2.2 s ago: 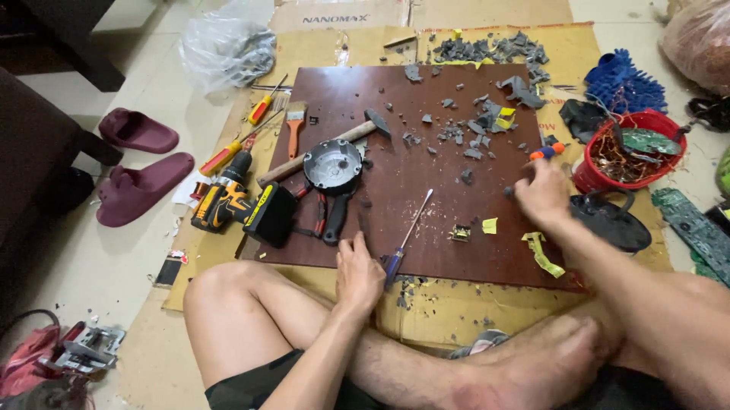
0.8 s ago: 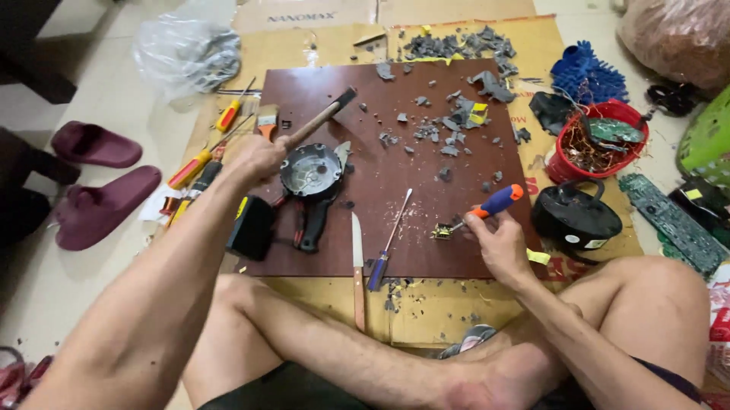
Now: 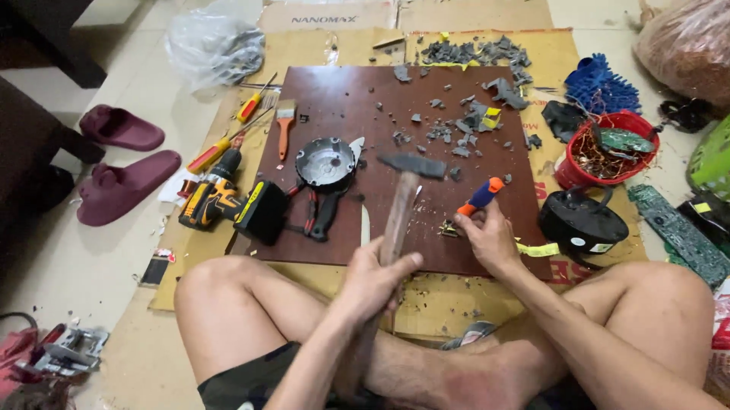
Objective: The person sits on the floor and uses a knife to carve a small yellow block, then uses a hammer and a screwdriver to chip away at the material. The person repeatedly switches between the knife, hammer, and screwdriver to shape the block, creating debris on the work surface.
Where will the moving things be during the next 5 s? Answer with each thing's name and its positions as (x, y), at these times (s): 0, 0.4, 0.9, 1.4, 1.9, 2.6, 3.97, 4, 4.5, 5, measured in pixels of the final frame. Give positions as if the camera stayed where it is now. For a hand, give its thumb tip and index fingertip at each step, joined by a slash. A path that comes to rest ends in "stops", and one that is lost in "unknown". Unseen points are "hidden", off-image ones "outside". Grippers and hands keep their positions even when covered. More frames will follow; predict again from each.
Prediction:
wooden-handled hammer: (388, 256) (389, 297) (387, 295) (383, 269) (391, 288) (399, 252) (417, 245) (418, 238) (422, 233) (395, 233)
orange and blue screwdriver: (474, 203) (469, 208) (461, 210) (460, 207) (467, 204) (449, 210) (451, 209) (451, 205) (450, 206) (396, 213)
left hand: (420, 258)/(405, 261) (418, 292)/(405, 298) (415, 290)/(403, 297) (402, 263)/(399, 274) (408, 277)/(403, 288) (413, 254)/(403, 265) (427, 257)/(413, 264) (427, 250)/(414, 258) (429, 247)/(417, 260) (407, 247)/(402, 249)
right hand: (457, 219)/(469, 203) (450, 221)/(465, 213) (449, 224)/(459, 218) (449, 226)/(457, 213) (453, 222)/(460, 205) (451, 224)/(450, 210) (450, 222)/(455, 205) (451, 223)/(453, 203) (449, 224)/(450, 208) (448, 230)/(445, 216)

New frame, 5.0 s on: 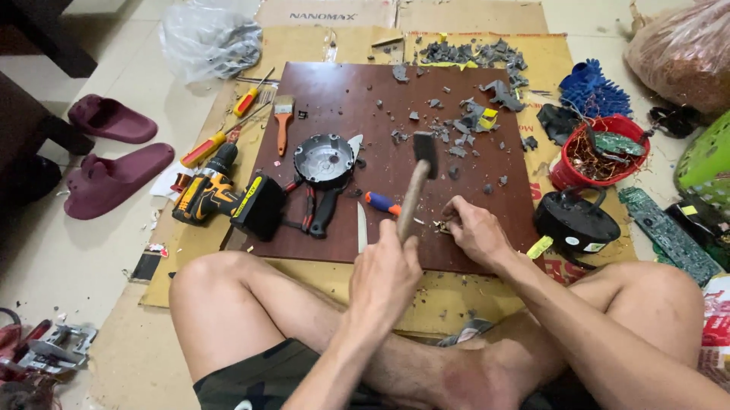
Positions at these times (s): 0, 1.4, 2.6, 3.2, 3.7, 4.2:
wooden-handled hammer: (401, 230) (377, 212) stops
small yellow and black transformer block: (443, 227) (448, 262) (453, 261) (477, 245) (467, 257) (466, 259)
narrow yellow tape strip with black bits: hidden hidden (437, 257) (450, 245) (440, 250) (429, 252)
left hand: (414, 244)/(408, 246) (438, 261)/(439, 259) (432, 257)/(438, 261) (431, 248)/(434, 255) (430, 247)/(432, 252) (413, 254)/(414, 262)
right hand: (449, 229)/(446, 215) (440, 269)/(435, 255) (457, 248)/(444, 267) (481, 236)/(469, 254) (466, 240)/(451, 251) (461, 251)/(456, 263)

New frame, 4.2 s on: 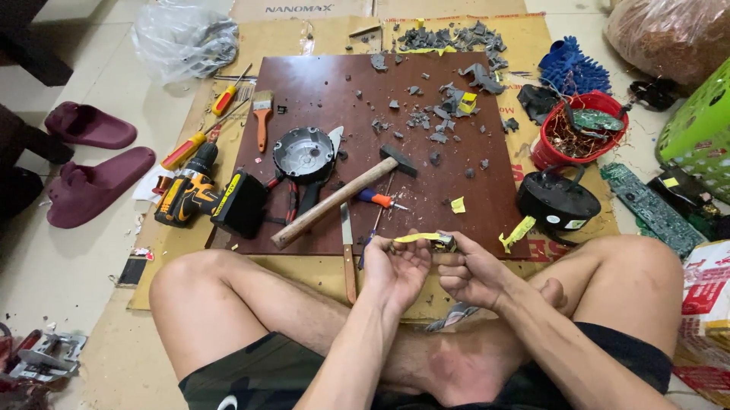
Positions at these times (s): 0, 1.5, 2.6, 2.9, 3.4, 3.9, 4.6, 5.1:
orange and blue screwdriver: (381, 199) (381, 199) (381, 199) (381, 199) (378, 199) (406, 212) (466, 189) (461, 195)
small yellow and black transformer block: (445, 241) (428, 233) (433, 237) (450, 218) stops
thin blue-handled screwdriver: (376, 225) (376, 225) (376, 225) (376, 225) (370, 226) (395, 222) (382, 225) (382, 225)
narrow yellow tape strip with black bits: (413, 238) (388, 117) stops
left hand: (393, 240)/(394, 248) (430, 242)/(421, 229) (420, 245)/(416, 243) (401, 251)/(401, 253) (366, 249)/(365, 243) (375, 252)/(370, 246) (381, 256)/(377, 258) (380, 256)/(378, 259)
right hand: (440, 234)/(436, 246) (435, 242)/(431, 221) (437, 237)/(437, 228) (449, 222)/(449, 214) (395, 211)/(393, 198) (412, 225)/(422, 215) (454, 203)/(462, 195) (449, 209)/(459, 202)

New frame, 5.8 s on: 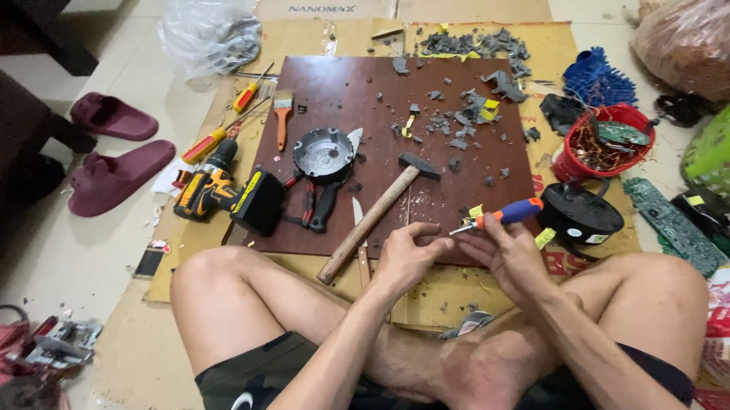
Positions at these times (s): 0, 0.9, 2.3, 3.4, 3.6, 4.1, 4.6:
wooden-handled hammer: (372, 219) (382, 207) (368, 219) (434, 261) stops
orange and blue screwdriver: (500, 218) (524, 202) (460, 212) (473, 213) (475, 213) stops
left hand: (449, 242)/(438, 230) (390, 191)/(367, 178) (368, 245)/(362, 226) (448, 257)/(434, 275) stops
right hand: (486, 213)/(488, 217) (496, 203)/(505, 205) (451, 224)/(467, 215) (463, 222)/(474, 207) (463, 221)/(478, 212) (460, 219)/(475, 209) (464, 223)/(474, 207)

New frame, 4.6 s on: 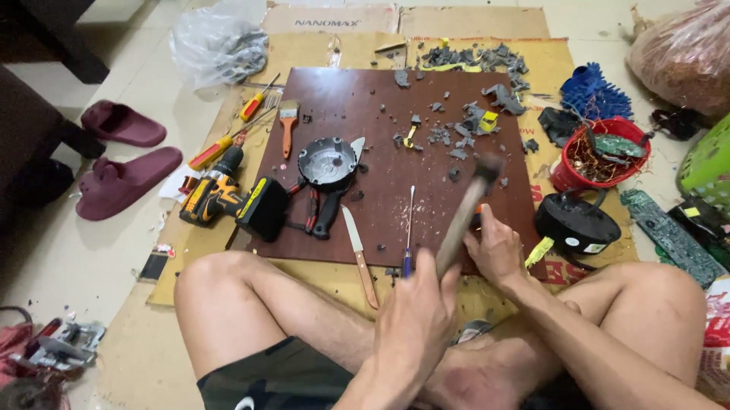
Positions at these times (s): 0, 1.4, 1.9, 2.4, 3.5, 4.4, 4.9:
wooden-handled hammer: (441, 262) (364, 217) stops
orange and blue screwdriver: (479, 216) (513, 212) (508, 223) stops
small yellow and black transformer block: hidden hidden (451, 253) (428, 271) (425, 273) (430, 274) (420, 267)
left hand: (454, 265)/(438, 282) (381, 225)/(372, 213) (434, 266)/(425, 254) (439, 283)/(429, 261) (443, 281)/(433, 266) (421, 276)/(431, 259) (412, 274)/(420, 254)
right hand: (467, 231)/(477, 215) (477, 229)/(496, 222) (456, 256)/(443, 241) (433, 266)/(431, 269) (437, 271)/(435, 278) (449, 259)/(458, 265) (469, 228)/(465, 222)

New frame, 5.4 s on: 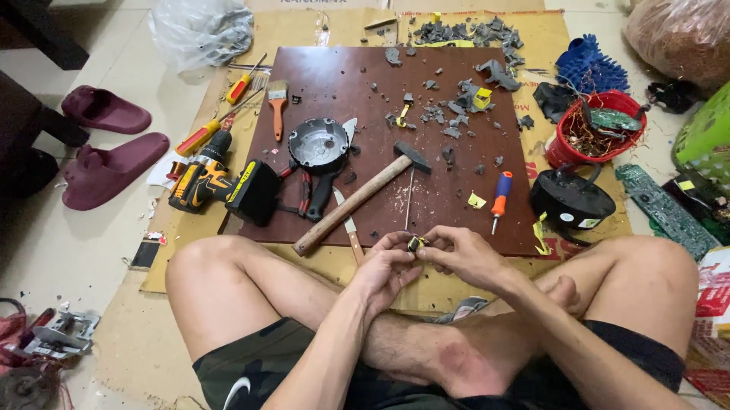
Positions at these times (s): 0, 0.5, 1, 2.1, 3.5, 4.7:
orange and blue screwdriver: (501, 200) (501, 200) (501, 200) (501, 200) (451, 168) (444, 172)
small yellow and black transformer block: (415, 244) (428, 249) (428, 248) (444, 220) (438, 205) (438, 202)
left hand: (411, 260)/(409, 238) (431, 251)/(423, 237) (435, 261)/(425, 240) (454, 232)/(443, 214) (437, 214)/(441, 205) (434, 210)/(437, 205)
right hand: (419, 255)/(419, 246) (435, 262)/(430, 242) (432, 256)/(428, 238) (458, 238)/(451, 223) (439, 185)/(455, 181) (435, 189)/(448, 181)

